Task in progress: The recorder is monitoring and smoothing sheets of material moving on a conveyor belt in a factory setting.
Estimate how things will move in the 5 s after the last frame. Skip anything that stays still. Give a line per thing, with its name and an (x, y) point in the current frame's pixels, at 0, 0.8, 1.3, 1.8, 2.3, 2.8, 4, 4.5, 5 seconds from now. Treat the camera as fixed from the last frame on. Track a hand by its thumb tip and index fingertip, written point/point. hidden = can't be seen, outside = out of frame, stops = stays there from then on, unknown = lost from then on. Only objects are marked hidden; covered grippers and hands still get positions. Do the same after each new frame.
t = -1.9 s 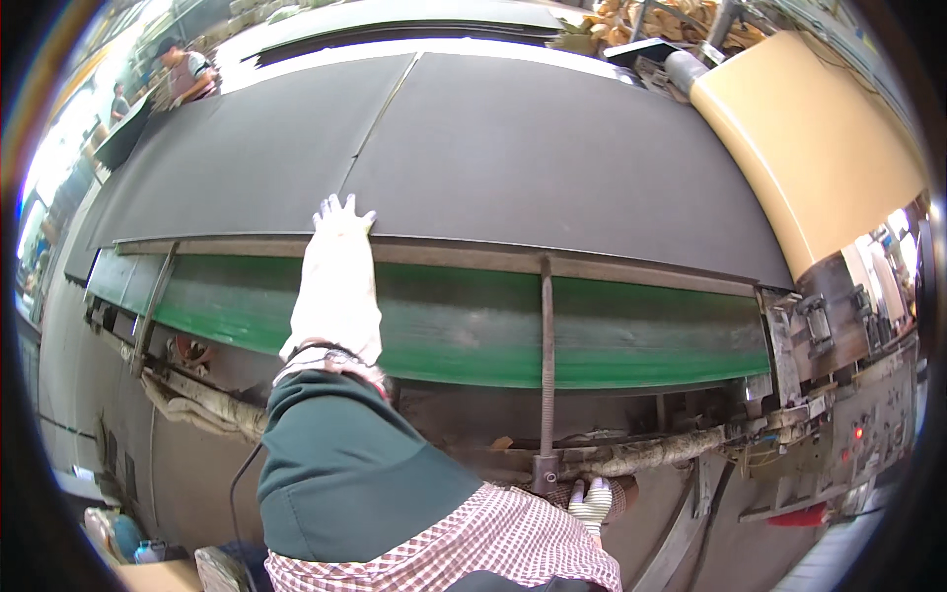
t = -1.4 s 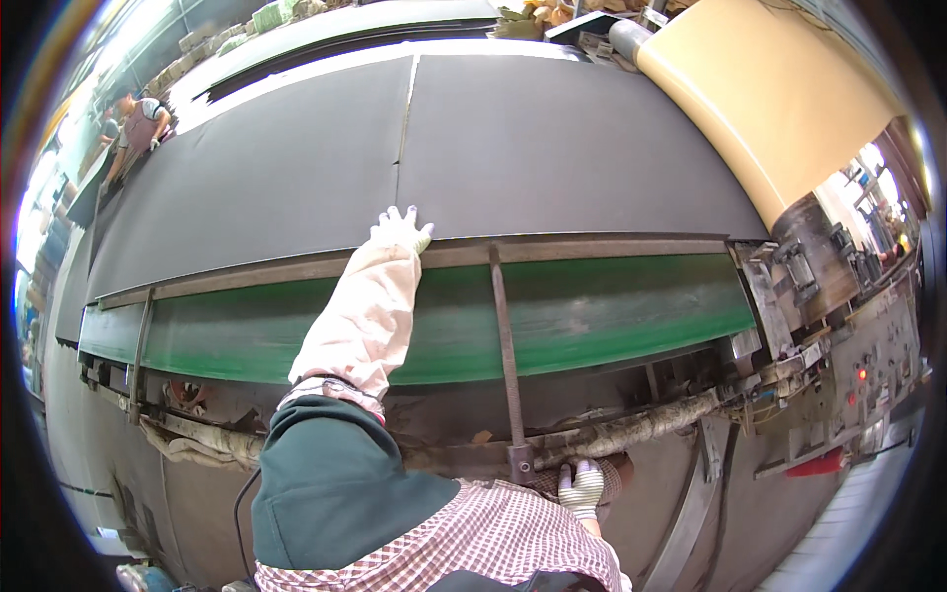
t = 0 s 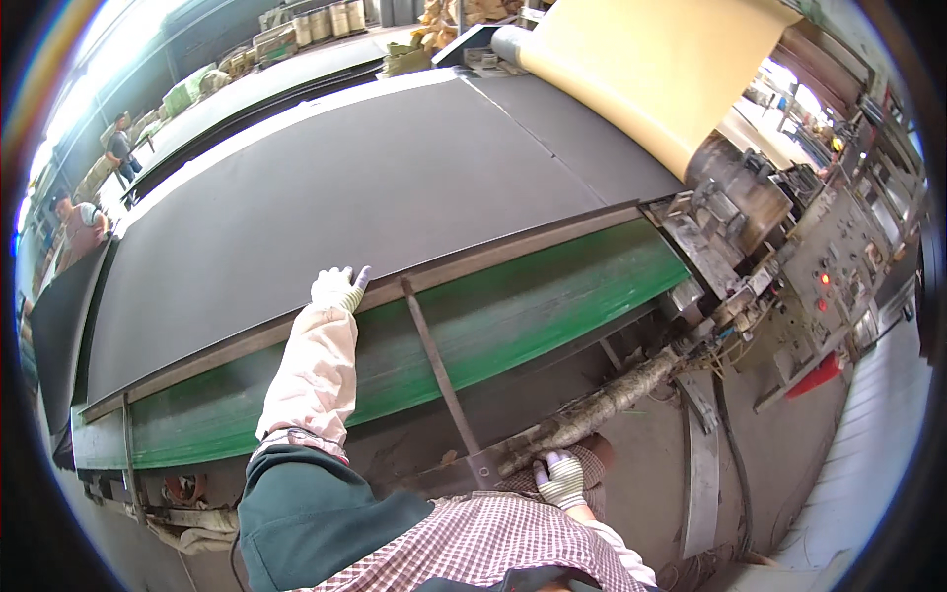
large dark grey sheet: (311, 215) (388, 185) (415, 179) (403, 183) (449, 172) (449, 172) (449, 172) (449, 172) hidden
large dark grey sheet: (62, 326) (62, 326) (62, 326) (62, 326) (156, 283) (202, 259) (347, 198) (393, 184) (410, 178)
left hand: (367, 270)/(347, 271) (549, 233)/(518, 225) (309, 282)/(298, 273) (384, 270)/(380, 270) (265, 299)/(254, 279) (313, 276)/(311, 271) (358, 257)/(347, 265) (413, 251)/(392, 253) (527, 234)/(494, 224)

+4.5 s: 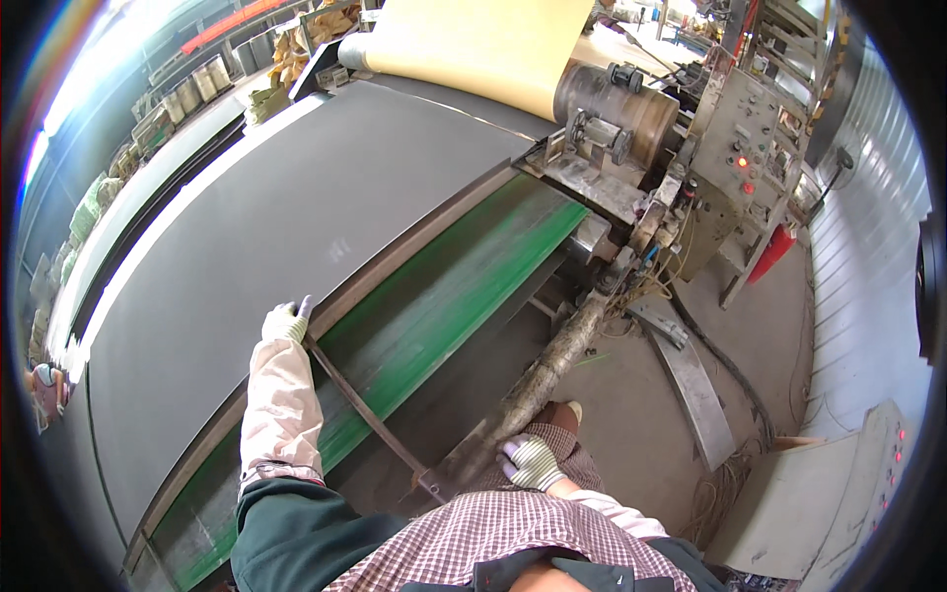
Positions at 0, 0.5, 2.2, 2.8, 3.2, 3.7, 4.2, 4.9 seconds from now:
large dark grey sheet: (266, 244) (285, 229) (377, 172) (377, 172) (377, 172) (377, 172) hidden hidden
large dark grey sheet: hidden hidden (125, 394) (194, 311) (211, 301) (223, 288) (258, 247) (272, 242)
left hand: (308, 299)/(293, 306) (406, 238)/(375, 240) (269, 340)/(250, 340) (365, 257)/(338, 272) (276, 304)/(256, 304) (260, 341)/(249, 349) (357, 275)/(331, 283) (284, 322)/(285, 307)

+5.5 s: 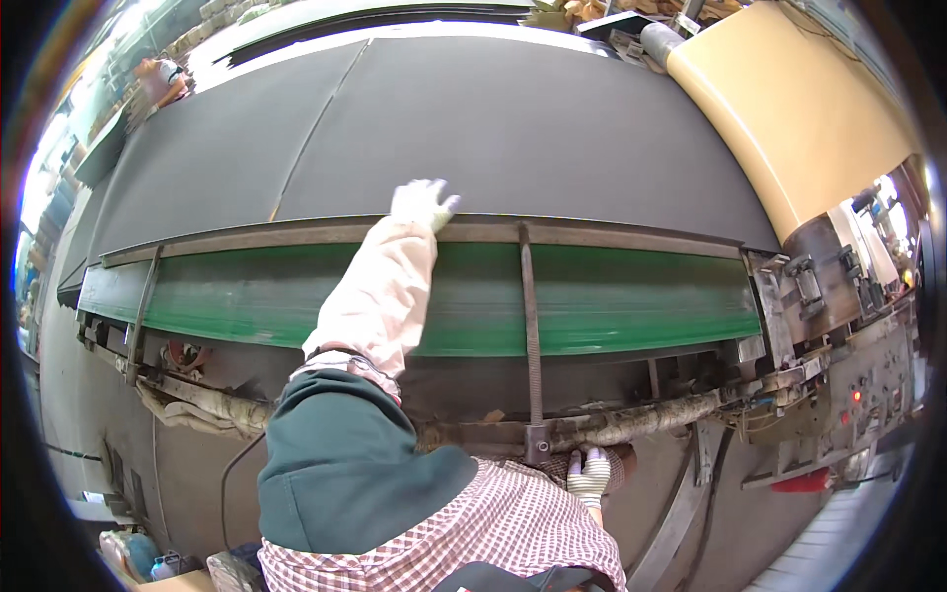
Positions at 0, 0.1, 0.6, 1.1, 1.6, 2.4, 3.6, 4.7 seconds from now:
large dark grey sheet: (207, 155) (207, 155) (343, 109) (675, 151) (595, 143) (678, 158) (510, 134) (772, 195)
large dark grey sheet: hidden hidden hidden hidden hidden hidden (177, 157) (304, 129)
left hand: (448, 197)/(431, 185) (393, 190)/(369, 171) (442, 201)/(417, 184) (573, 207)/(535, 194) (515, 184)/(495, 163) (548, 206)/(517, 197) (426, 195)/(407, 201) (449, 210)/(438, 187)

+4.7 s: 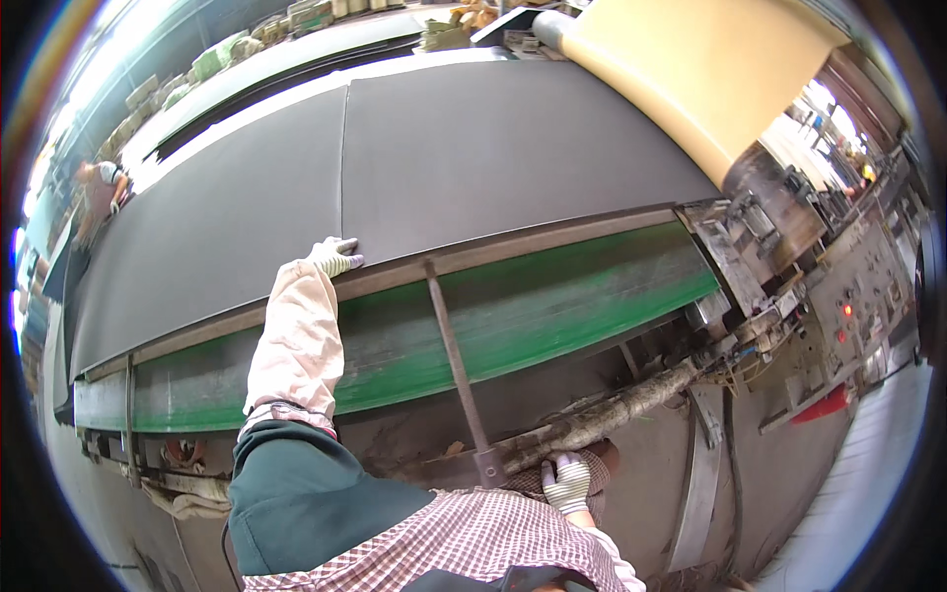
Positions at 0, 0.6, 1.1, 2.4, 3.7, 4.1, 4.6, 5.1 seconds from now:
large dark grey sheet: (207, 229) (345, 184) (370, 166) (527, 155) (699, 159) stops
large dark grey sheet: hidden hidden hidden hidden (151, 263) (230, 230) (324, 187) (394, 166)
left hand: (364, 262)/(352, 242) (505, 228)/(489, 209) (302, 258)/(287, 258) (423, 226)/(425, 213) (299, 271)/(284, 259) (387, 246)/(375, 242) (510, 227)/(490, 217) (301, 256)/(290, 257)

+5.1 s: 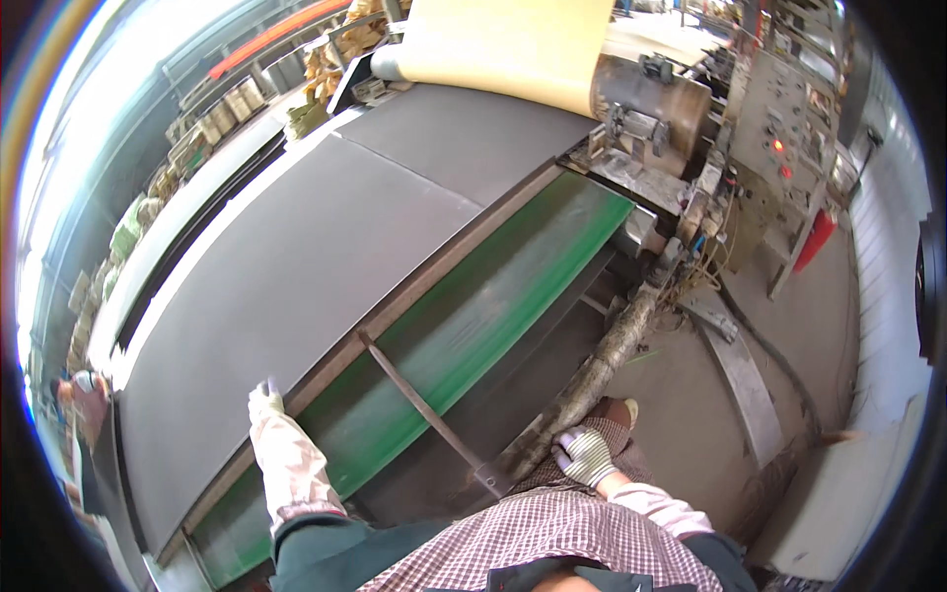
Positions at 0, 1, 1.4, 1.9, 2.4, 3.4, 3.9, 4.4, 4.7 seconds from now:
large dark grey sheet: (259, 289) (374, 208) (454, 151) (296, 288) (421, 173) stops
large dark grey sheet: hidden hidden hidden (141, 454) (156, 444) (217, 346) (252, 305) (306, 244) (328, 226)
left hand: (271, 379)/(264, 384) (321, 308)/(299, 312) (315, 336)/(288, 329) (333, 315)/(314, 316) (260, 400)/(237, 399) (382, 289)/(364, 296) (286, 372)/(278, 372) (379, 300)/(357, 308) (440, 260)/(408, 267)

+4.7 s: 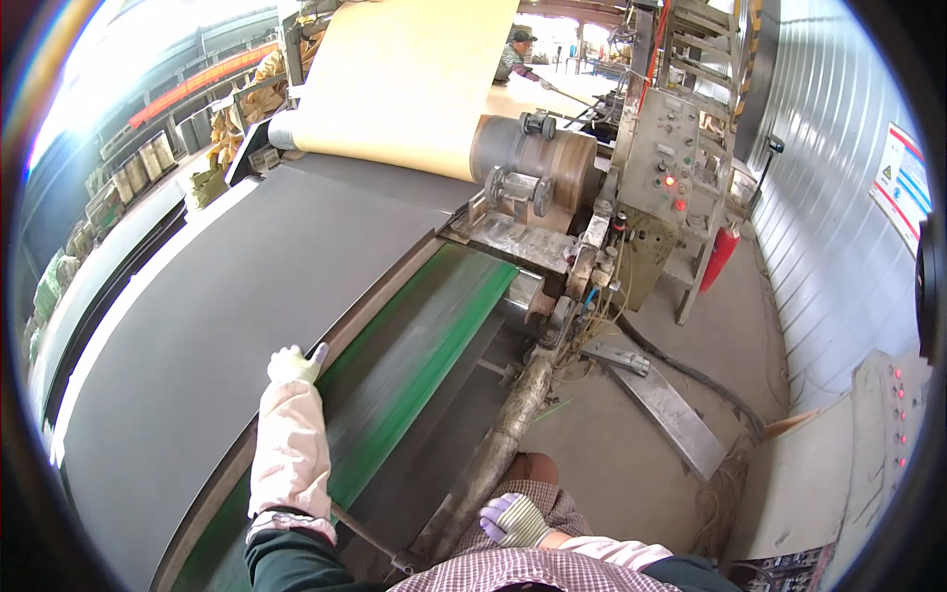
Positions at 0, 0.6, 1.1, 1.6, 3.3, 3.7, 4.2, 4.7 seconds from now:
large dark grey sheet: (215, 318) (176, 395) (174, 398) (210, 350) (210, 350) (210, 350) hidden hidden
large dark grey sheet: hidden hidden hidden hidden (152, 405) (179, 382) (370, 268) (402, 261)
left hand: (326, 348)/(297, 355) (207, 453)/(194, 452) (238, 424)/(235, 433) (173, 498)/(155, 500) (188, 472)/(184, 478) (246, 414)/(236, 426) (322, 335)/(299, 344) (329, 330)/(316, 333)
right hand: (484, 524)/(483, 514) (492, 513)/(493, 506) (496, 507)/(496, 502) (496, 509)/(498, 504) (484, 518)/(486, 512) (482, 520)/(485, 513) (473, 520)/(479, 514) (465, 514)/(474, 509)

